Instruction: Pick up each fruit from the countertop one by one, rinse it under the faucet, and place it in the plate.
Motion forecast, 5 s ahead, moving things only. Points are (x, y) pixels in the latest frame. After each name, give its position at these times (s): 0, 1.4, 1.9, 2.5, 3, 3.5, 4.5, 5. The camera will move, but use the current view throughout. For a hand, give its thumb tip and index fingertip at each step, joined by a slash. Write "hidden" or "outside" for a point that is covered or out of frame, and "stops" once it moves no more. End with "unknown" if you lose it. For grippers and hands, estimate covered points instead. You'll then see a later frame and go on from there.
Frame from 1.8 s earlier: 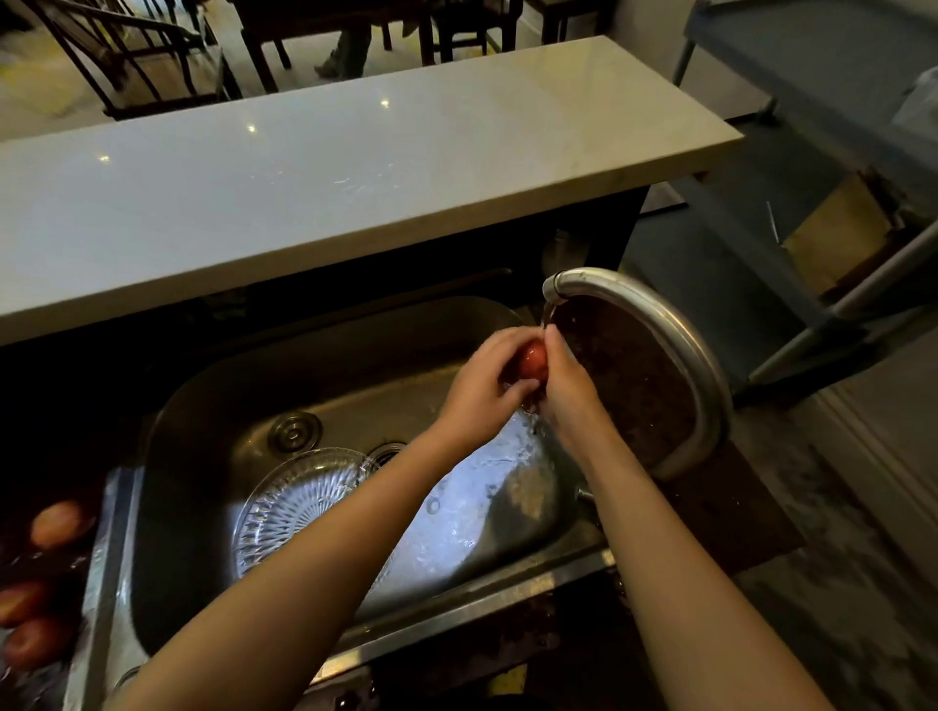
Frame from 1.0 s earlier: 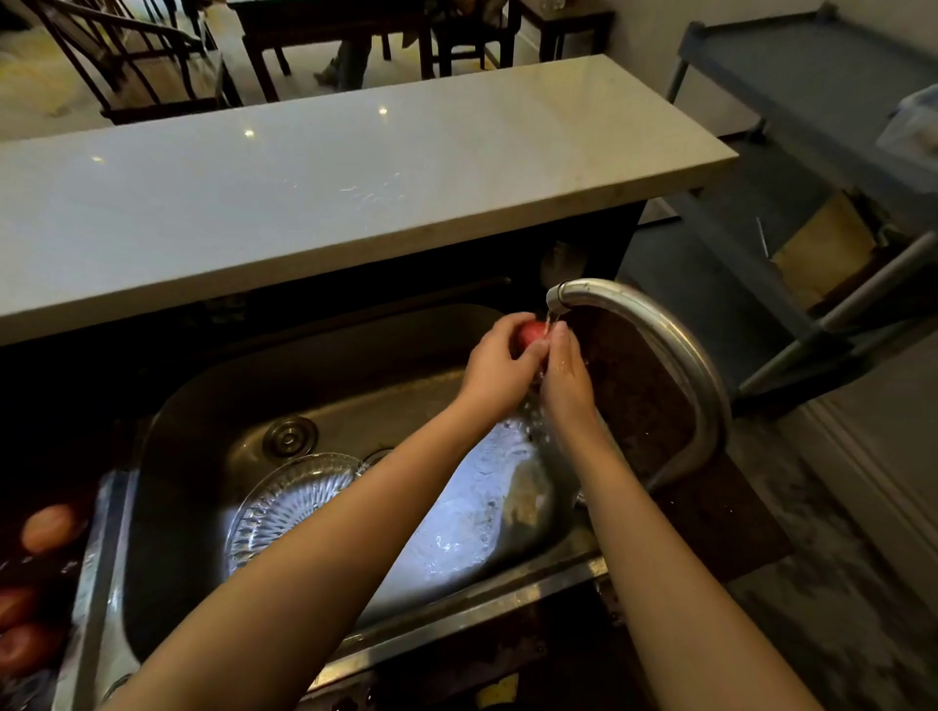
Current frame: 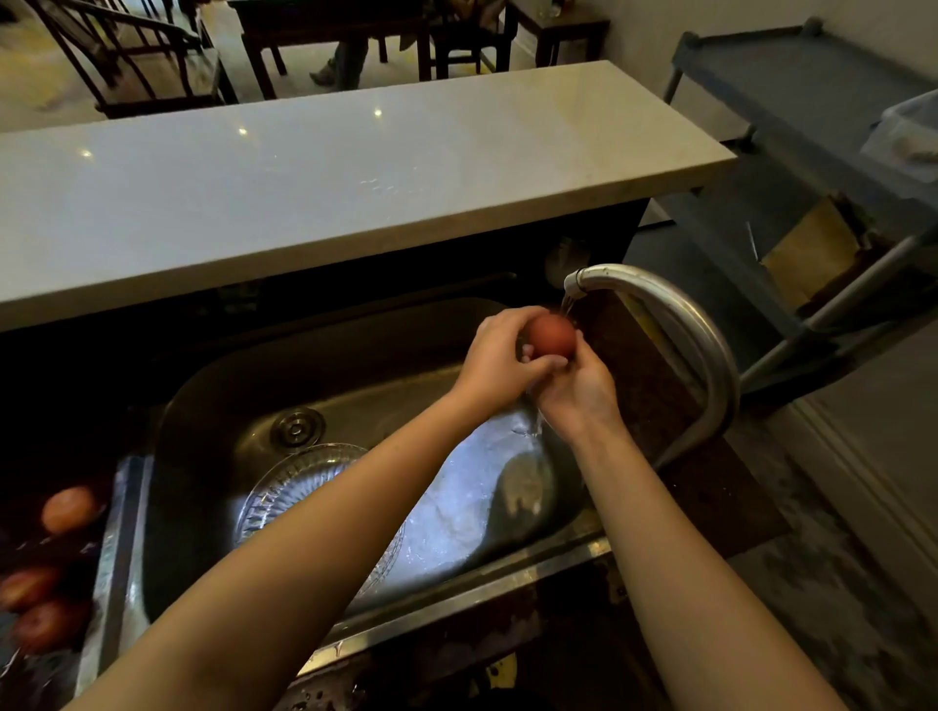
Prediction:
red nectarine: (551, 336) (430, 512) (276, 592) (287, 577) stops
red-orange nectarine: (48, 626) (48, 626) (48, 626) (48, 626) (16, 647) (174, 533) (542, 369) (549, 353)
left hand: (564, 357)/(547, 309) (439, 534)/(428, 509) (283, 612)/(273, 591) (261, 577)/(261, 536) (43, 648)/outside (200, 544)/(183, 499) (539, 391)/(536, 337) (540, 343)/(550, 362)
right hand: (573, 332)/(534, 332) (475, 507)/(478, 503) (324, 638)/(374, 613) (329, 632)/(364, 612) (329, 628)/(364, 621) (329, 625)/(373, 621) (528, 388)/(540, 347) (547, 357)/(551, 328)

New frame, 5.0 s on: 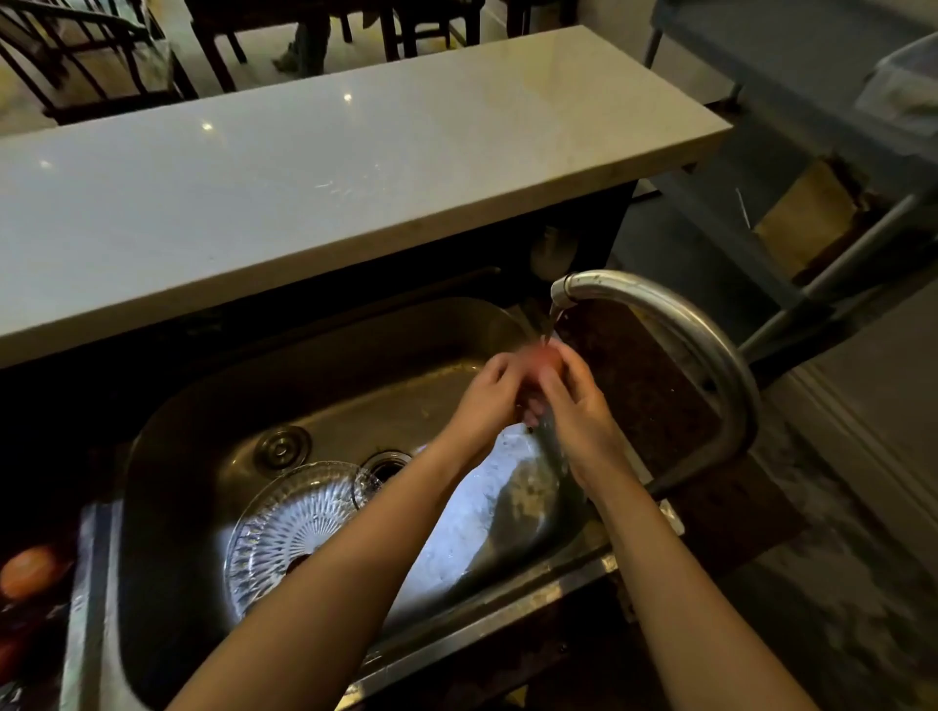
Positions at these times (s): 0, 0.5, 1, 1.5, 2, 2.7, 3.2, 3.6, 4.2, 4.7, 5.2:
red-orange nectarine: (539, 362) (532, 364) (529, 344) (540, 360) (500, 430) (373, 528) (329, 555) stops
orange and red nectarine: (31, 573) (31, 573) (31, 573) (31, 573) (31, 573) (31, 573) (31, 573) (31, 573) (25, 574) (73, 548) (371, 431)
left hand: (529, 351)/(541, 368) (544, 386)/(532, 344) (518, 349)/(509, 314) (528, 352)/(534, 344) (495, 401)/(491, 408) (264, 659)/(274, 632) (206, 710)/(212, 698) outside/(158, 679) outside/(148, 683) (174, 701)/(122, 645) (345, 447)/(350, 415)
right hand: (537, 369)/(540, 335) (543, 331)/(519, 348) (537, 325)/(513, 324) (525, 377)/(538, 330) (480, 452)/(486, 404) (365, 559)/(364, 508) (322, 567)/(325, 543) (290, 570)/(290, 518) (10, 606)/(8, 540) (78, 582)/(51, 527) (362, 470)/(360, 402)

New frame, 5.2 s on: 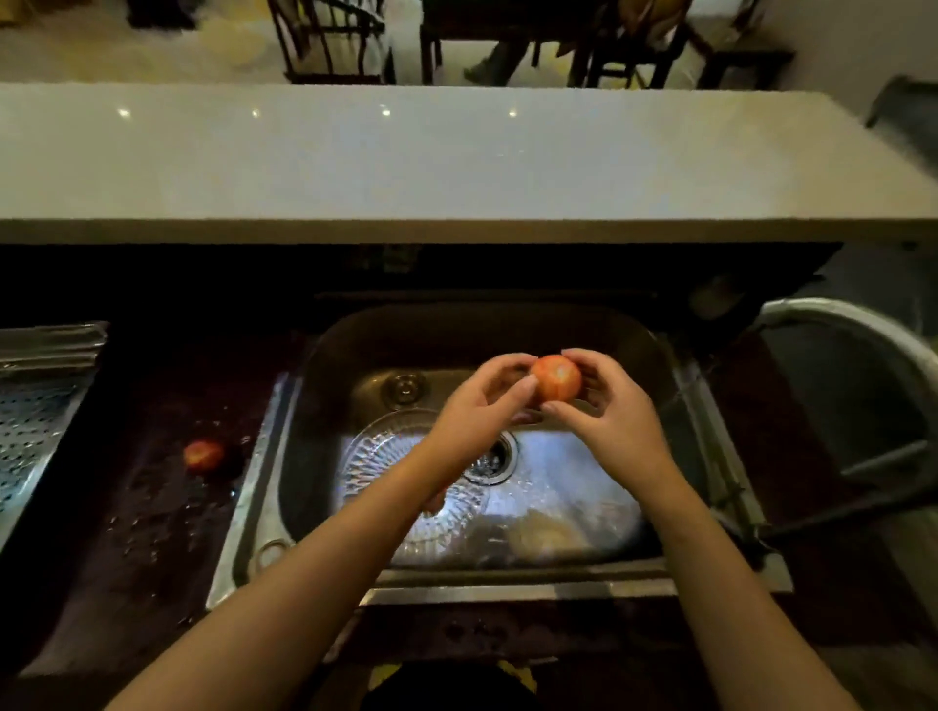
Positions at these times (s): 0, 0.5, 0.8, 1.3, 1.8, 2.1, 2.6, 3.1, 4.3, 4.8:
orange and red nectarine: (555, 378) (681, 399) (686, 398) (689, 395) (685, 382) (693, 372) (695, 377) (629, 434) (224, 538) (351, 461)
left hand: (535, 382)/(540, 360) (669, 398)/(674, 386) (668, 395)/(676, 390) (689, 381)/(696, 384) (689, 384)/(695, 341) (685, 354)/(692, 356) (714, 382)/(698, 354) (646, 439)/(624, 415) (232, 538)/(232, 521) (353, 462)/(351, 444)
right hand: (539, 407)/(555, 352) (664, 419)/(690, 383) (668, 412)/(696, 378) (674, 408)/(693, 365) (711, 363)/(673, 373) (684, 381)/(698, 345) (680, 395)/(701, 357) (618, 453)/(632, 428) (325, 587)/(365, 556) (326, 585)/(373, 590)

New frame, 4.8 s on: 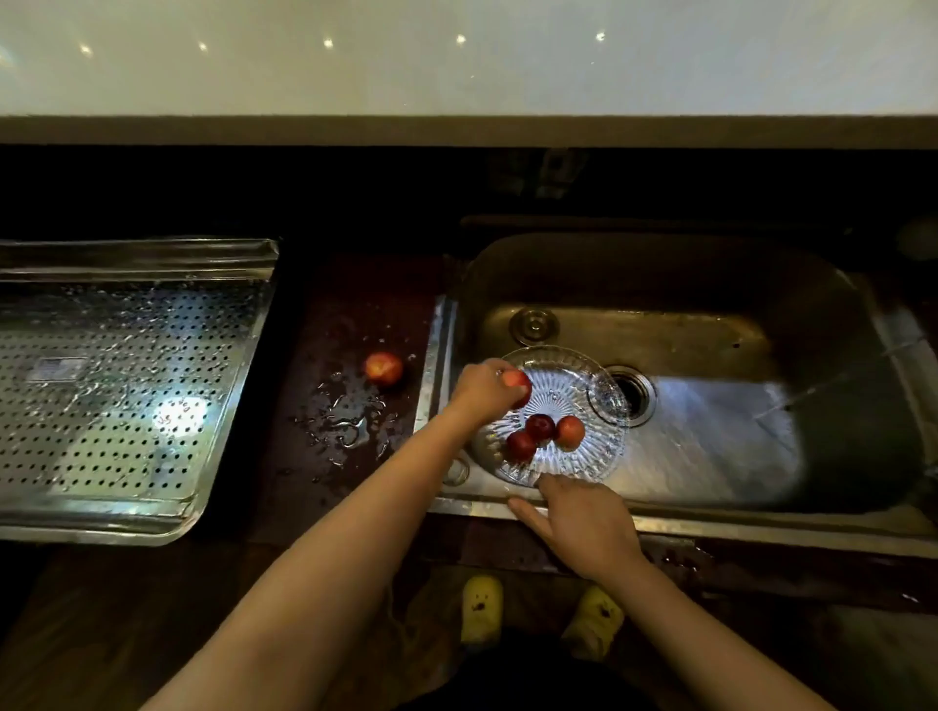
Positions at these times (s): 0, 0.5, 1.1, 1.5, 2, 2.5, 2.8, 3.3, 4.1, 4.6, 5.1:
orange and red nectarine: (514, 387) (511, 409) stops
red nectarine with yellow patch: (383, 368) (383, 368) (383, 368) (417, 351) (794, 344) (937, 335) outside (932, 315) outside (920, 323) (919, 314)
left hand: (525, 387)/(514, 370) (521, 402)/(517, 404) (397, 388)/(363, 340) (436, 370)/(408, 329) (815, 379)/(807, 313) outside outside outside outside outside outside
right hand: (511, 500)/(547, 510) (512, 495)/(545, 502) (518, 506)/(531, 477) (517, 504)/(536, 486) (844, 321)/(781, 324) outside/(916, 318) outside outside/(933, 284) outside outside outside/(913, 314)

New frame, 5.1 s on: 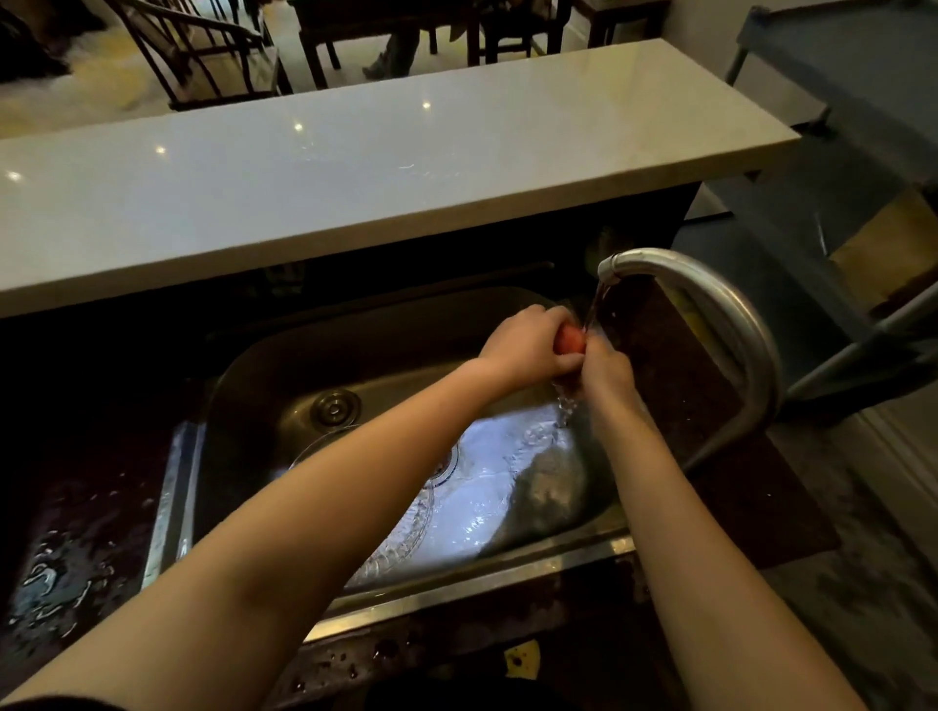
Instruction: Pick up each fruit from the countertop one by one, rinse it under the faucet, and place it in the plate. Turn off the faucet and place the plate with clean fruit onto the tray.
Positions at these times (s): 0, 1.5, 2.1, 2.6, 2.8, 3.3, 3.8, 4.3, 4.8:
red nectarine with yellow patch: (569, 342) (391, 468) stops
metal faucet lever: (623, 453) (623, 453) (633, 451) (631, 465) (632, 469) (624, 477) (624, 477) hidden hidden
left hand: (583, 352)/(568, 323) (530, 441)/(531, 412) (630, 457)/(639, 454) (622, 463)/(635, 458) (622, 466)/(633, 460) (527, 428)/(542, 412) (315, 502)/(305, 485) (305, 485)/(286, 475) (375, 510)/(324, 473)
right hand: (583, 336)/(563, 343) (463, 530)/(484, 545) (470, 524)/(489, 541) (469, 525)/(487, 542) (467, 527)/(489, 546) (463, 530)/(485, 546) (408, 504)/(440, 487) (414, 497)/(419, 507) (407, 493)/(420, 495)

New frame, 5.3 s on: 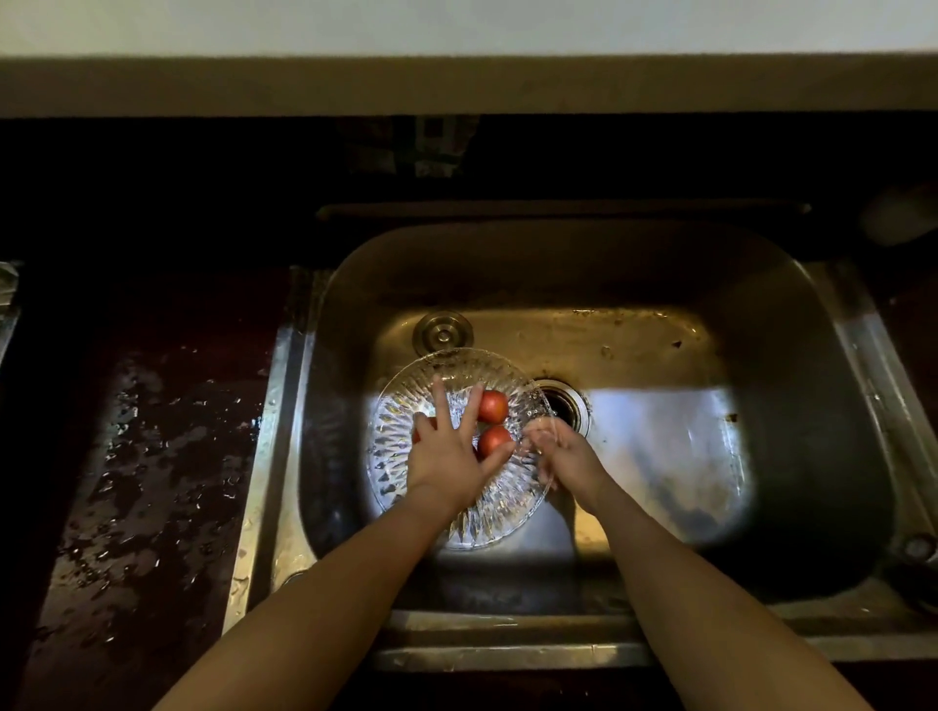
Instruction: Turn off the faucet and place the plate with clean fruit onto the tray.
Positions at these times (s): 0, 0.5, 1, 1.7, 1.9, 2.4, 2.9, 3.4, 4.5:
red nectarine: hidden hidden hidden hidden hidden hidden (326, 489) outside outside
red-orange nectarine: (495, 443) (490, 436) (484, 435) (502, 400) (526, 381) (574, 360) (544, 419) (66, 469) outside
orange and red nectarine: (424, 431) (389, 448) (382, 444) (397, 414) (411, 397) (418, 383) (336, 422) outside outside
red nectarine with yellow patch: (491, 406) (488, 401) (467, 395) (485, 364) (506, 340) (554, 308) (538, 346) (85, 326) outside
clear cut-glass plate: (462, 447) (466, 442) (467, 438) (491, 406) (519, 385) (571, 366) (539, 423) (51, 480) outside
left hand: (516, 442)/(475, 377) (490, 427)/(471, 381) (482, 426)/(450, 375) (488, 389)/(463, 343) (510, 370)/(482, 319) (556, 344)/(522, 279) (527, 400)/(506, 306) (14, 441)/outside outside
right hand: (534, 431)/(524, 435) (543, 418)/(528, 427) (538, 417)/(526, 420) (566, 382)/(555, 386) (599, 355)/(587, 362) (681, 326)/(657, 335) (676, 415)/(641, 418) (261, 395)/(214, 431) outside

